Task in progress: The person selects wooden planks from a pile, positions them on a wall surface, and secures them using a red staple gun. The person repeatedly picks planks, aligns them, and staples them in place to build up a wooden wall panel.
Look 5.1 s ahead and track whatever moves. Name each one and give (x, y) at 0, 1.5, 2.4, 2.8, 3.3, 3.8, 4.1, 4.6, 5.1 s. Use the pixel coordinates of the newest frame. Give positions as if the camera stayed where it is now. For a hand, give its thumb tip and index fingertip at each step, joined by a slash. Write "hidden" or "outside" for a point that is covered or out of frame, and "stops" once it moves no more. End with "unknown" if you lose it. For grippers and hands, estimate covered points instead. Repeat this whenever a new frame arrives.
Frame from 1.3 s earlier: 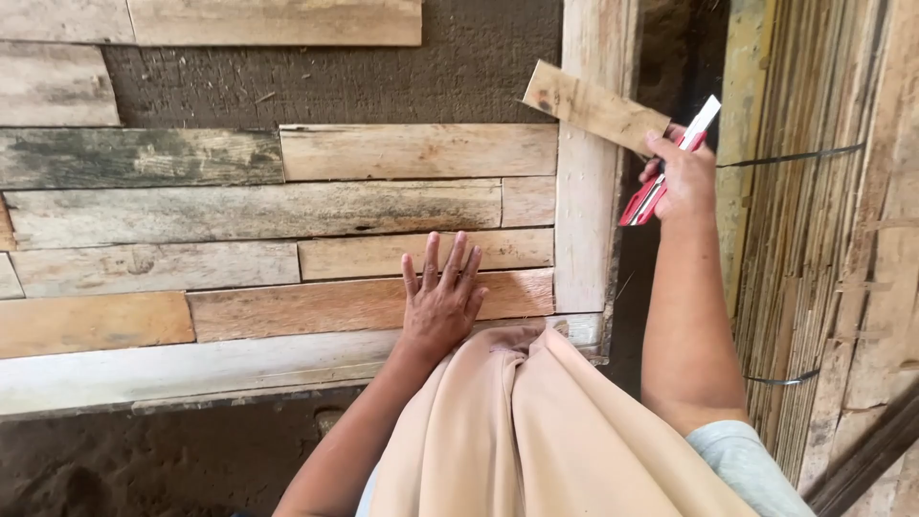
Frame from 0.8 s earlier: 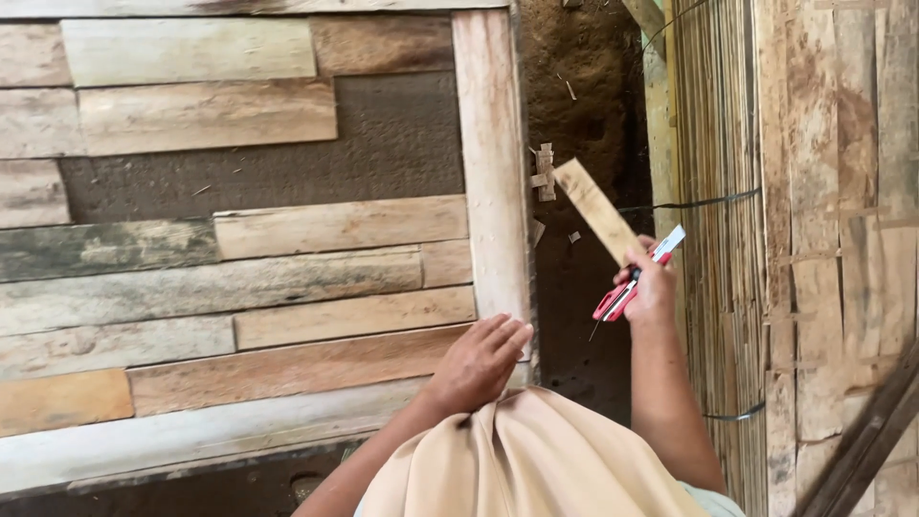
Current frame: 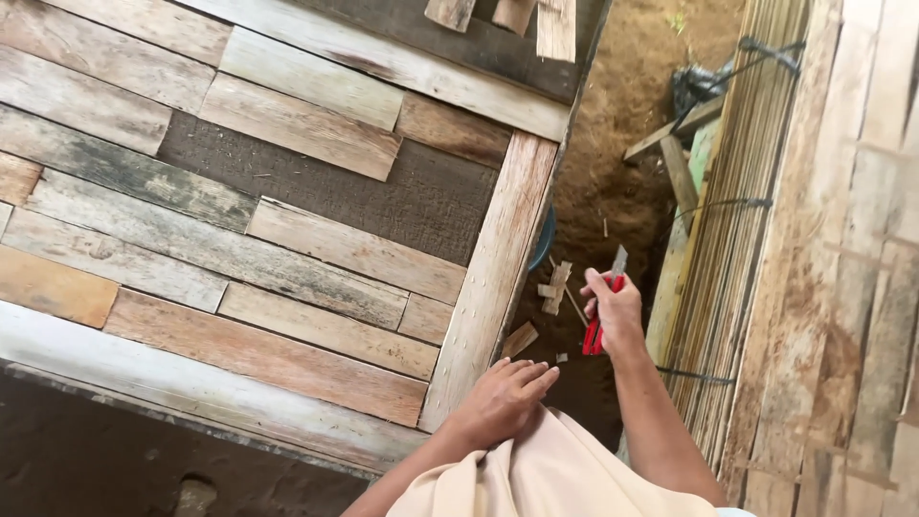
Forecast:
red utility knife: (605, 304) outside (585, 77) (599, 170) (589, 186) (572, 180) (591, 184) (599, 143) (592, 8)
orange-brown wood strip: hidden outside (531, 158) (507, 199) (501, 205) (498, 209) (504, 206) (509, 159) outside
left hand: (532, 394)/(555, 373) (519, 59)/(509, 25) (427, 147)/(445, 131) (382, 177)/(372, 136) (400, 171)/(391, 144) (416, 160)/(389, 149) (418, 162)/(392, 150) (405, 141)/(382, 118) (500, 138)/(501, 111)
right hand: (589, 271)/(594, 282) outside (575, 105)/(557, 97) (568, 178)/(558, 170) (565, 194)/(557, 188) (560, 194)/(564, 189) (572, 197)/(567, 192) (572, 153)/(570, 150) outside

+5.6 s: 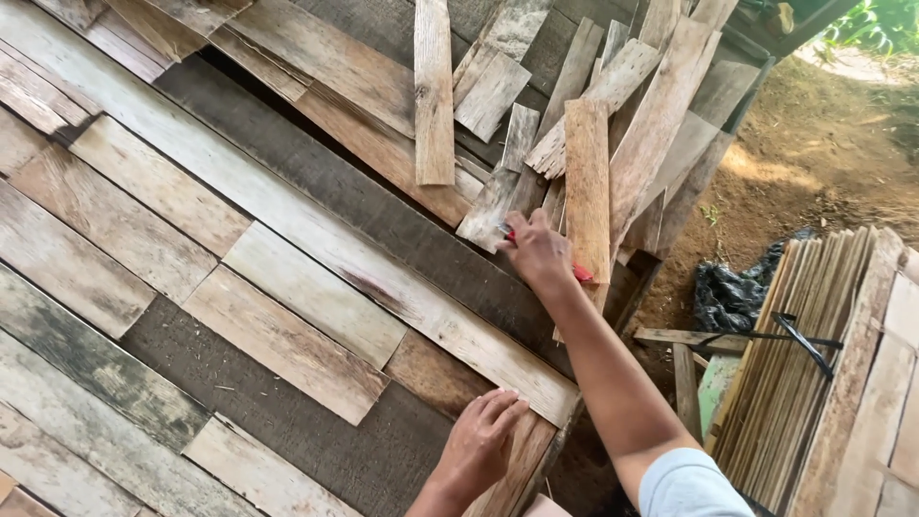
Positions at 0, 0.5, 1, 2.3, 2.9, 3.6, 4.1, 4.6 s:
red utility knife: (546, 253) (518, 221) (523, 86) (572, 266) (529, 487) outside (402, 482) (361, 497)
dark-stained wood strip: (510, 36) (510, 36) (510, 36) (498, 255) (341, 448) (330, 426) (288, 376) (267, 385)
left hand: (508, 424)/(526, 403) (506, 349)/(514, 325) (509, 232)/(495, 207) (489, 297)/(474, 260) (340, 473)/(335, 471) outside (207, 490)/(197, 460) (183, 413)/(168, 370)
right hand: (500, 245)/(510, 216) (506, 226)/(508, 226) (514, 86)/(516, 90) (528, 258)/(533, 248) (489, 500)/(485, 472) outside/(430, 511) (374, 454)/(382, 441) (334, 467)/(347, 453)

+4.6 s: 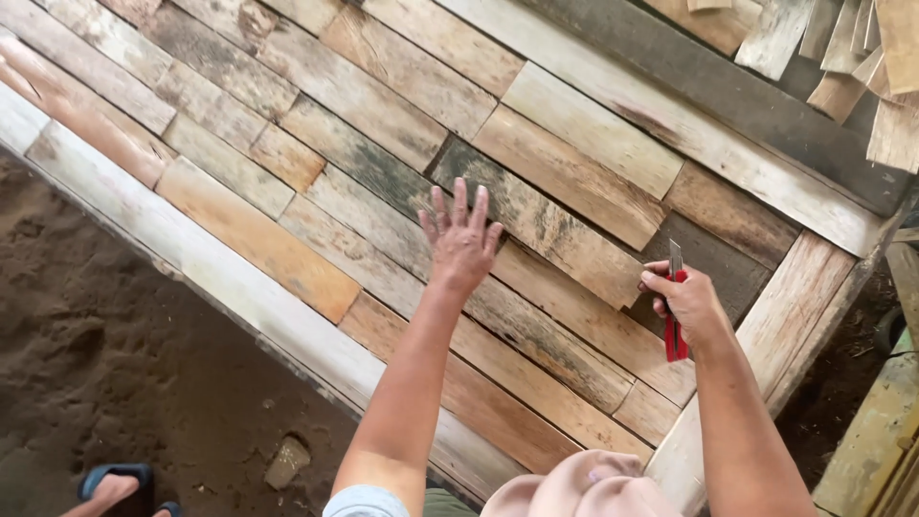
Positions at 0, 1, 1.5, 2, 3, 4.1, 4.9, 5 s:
red utility knife: (675, 303) (667, 282) (664, 266) (659, 331) (641, 317) (628, 342) (659, 297) (645, 289)
dark-stained wood strip: (538, 224) (529, 211) (531, 204) (540, 200) stops
left hand: (502, 226)/(485, 189) (521, 220)/(511, 178) (524, 220)/(516, 174) (625, 261)/(645, 227) (636, 261)/(658, 226) (638, 262)/(657, 229) (629, 272)/(652, 229) (626, 270)/(652, 227)
right hand: (644, 277)/(648, 269) (638, 264)/(646, 260) (638, 266)/(645, 263) (654, 294)/(653, 305) (637, 276)/(634, 288) (630, 301)/(636, 308) (632, 296)/(666, 260) (625, 300)/(653, 261)

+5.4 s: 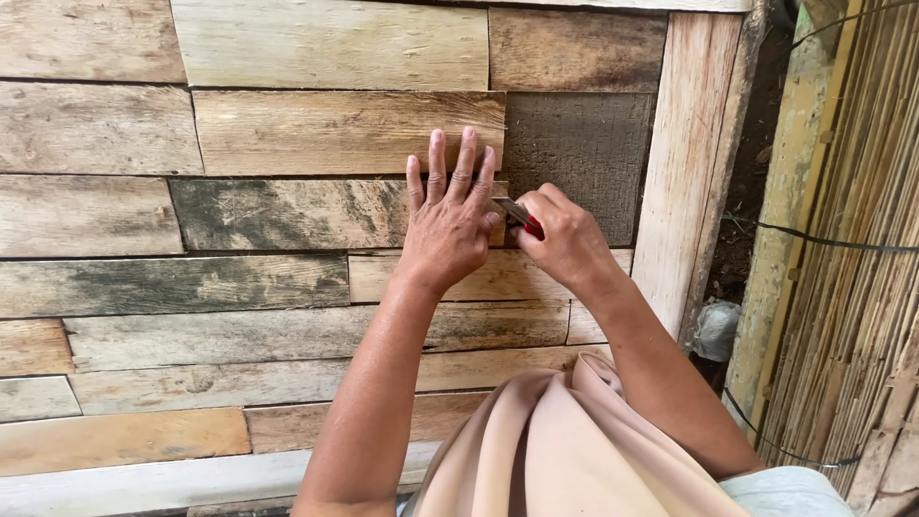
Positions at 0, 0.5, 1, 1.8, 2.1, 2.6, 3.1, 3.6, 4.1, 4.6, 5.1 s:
red utility knife: (526, 220) (519, 227) (842, 190) (659, 335) (659, 333) (593, 261) (528, 205) (540, 209) (527, 143) stops
left hand: (497, 218)/(493, 153) (496, 225)/(500, 159) (396, 236)/(380, 192) (443, 298)/(386, 262) (445, 297)/(388, 263) (424, 288)/(369, 251) (376, 220)/(319, 177) (378, 220)/(316, 178) (301, 132)/(240, 91) (303, 137)/(239, 89) (305, 141)/(246, 95)
right hand: (519, 227)/(520, 213) (523, 232)/(520, 227) (803, 181)/(826, 160) (615, 303)/(619, 295) (613, 300)/(618, 292) (569, 265)/(579, 240) (506, 236)/(515, 186) (511, 219)/(519, 178) (497, 161)/(511, 109) (494, 161)/(510, 110) (497, 170)/(509, 122)

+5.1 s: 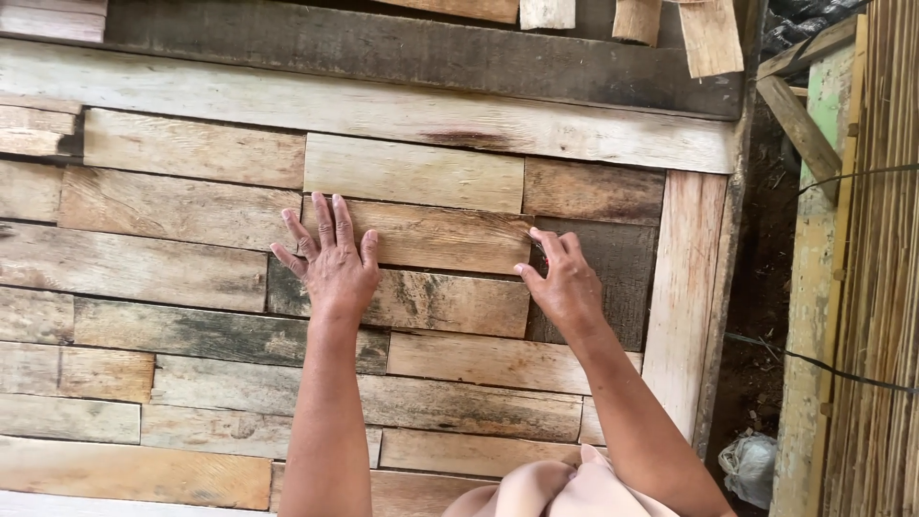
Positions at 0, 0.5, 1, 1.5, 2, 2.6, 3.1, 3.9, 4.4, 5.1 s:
red utility knife: (551, 253) (555, 250) (630, 331) (705, 442) (870, 476) (835, 246) outside outside outside outside
left hand: (374, 235)/(338, 200) (404, 239)/(380, 193) (581, 383)/(587, 343) (691, 485)/(685, 451) (881, 501)/(871, 498) (876, 368)/(858, 335) (791, 147)/(774, 120) outside outside outside
right hand: (520, 272)/(533, 236) (547, 258)/(548, 235) (624, 338)/(619, 330) (706, 454)/(687, 425) (858, 482)/(822, 419) (822, 259)/(798, 229) outside outside outside outside

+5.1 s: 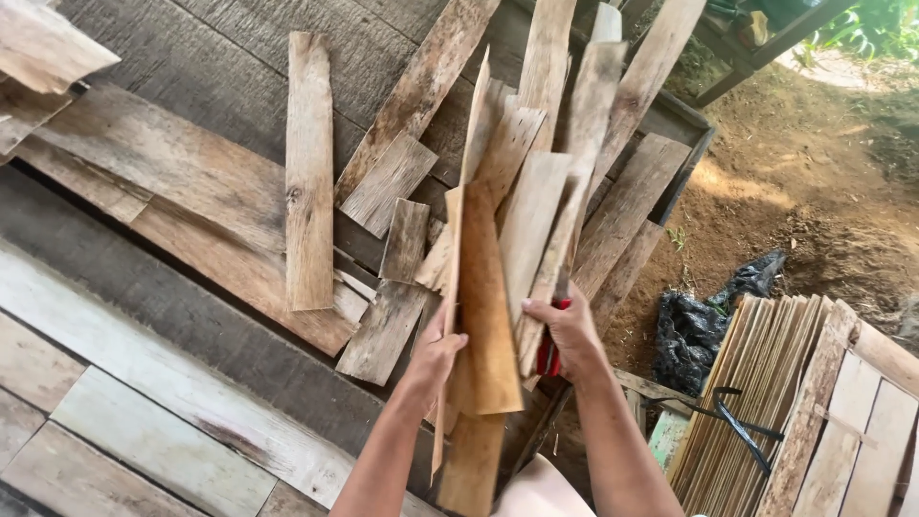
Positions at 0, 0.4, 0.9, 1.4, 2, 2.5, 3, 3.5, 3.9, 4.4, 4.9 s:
red utility knife: (553, 330) (491, 293) (552, 317) (573, 335) (588, 318) (565, 378) (556, 320) (528, 272) (548, 336) (565, 348) (551, 335)
orange-brown wood strip: (485, 299) (443, 293) (386, 268) (386, 268) (386, 268) (386, 268) (386, 268) (386, 268) hidden hidden hidden
long golden wood strip: (457, 258) (416, 189) (370, 195) (347, 208) (303, 178) (286, 181) (427, 210) (442, 260) (365, 234) (328, 241) (368, 272)
wide brown wood strip: (625, 213) (625, 213) (625, 213) (625, 213) (625, 213) (603, 250) (504, 219) (444, 177) stops
long whitish wood strip: hidden (588, 171) (588, 171) (588, 171) (588, 171) (588, 171) (588, 171) (531, 156) (521, 173) (502, 196) (533, 191)
speckled pale wood strip: (500, 165) (520, 160) (519, 181) (519, 181) (519, 181) (519, 181) hidden hidden hidden hidden hidden
long dark-tipped wood strip: (574, 180) (481, 139) (455, 200) stops
left hand: (473, 350)/(461, 295) (446, 326)/(452, 282) (405, 338)/(386, 306) (404, 331)/(382, 295) (368, 296)/(354, 282) (378, 324)/(371, 298) (456, 331)/(453, 311) (475, 353)/(476, 345) (424, 343)/(433, 313) (388, 340)/(379, 318) (401, 345)/(400, 330)
right hand: (513, 306)/(532, 288) (457, 281)/(469, 246) (521, 314)/(561, 293) (541, 312)/(552, 306) (562, 329)/(573, 333) (542, 348)/(554, 351) (539, 312)/(532, 295) (508, 267)/(506, 247) (519, 305)/(528, 316) (538, 313)/(546, 309) (522, 338)/(532, 335)

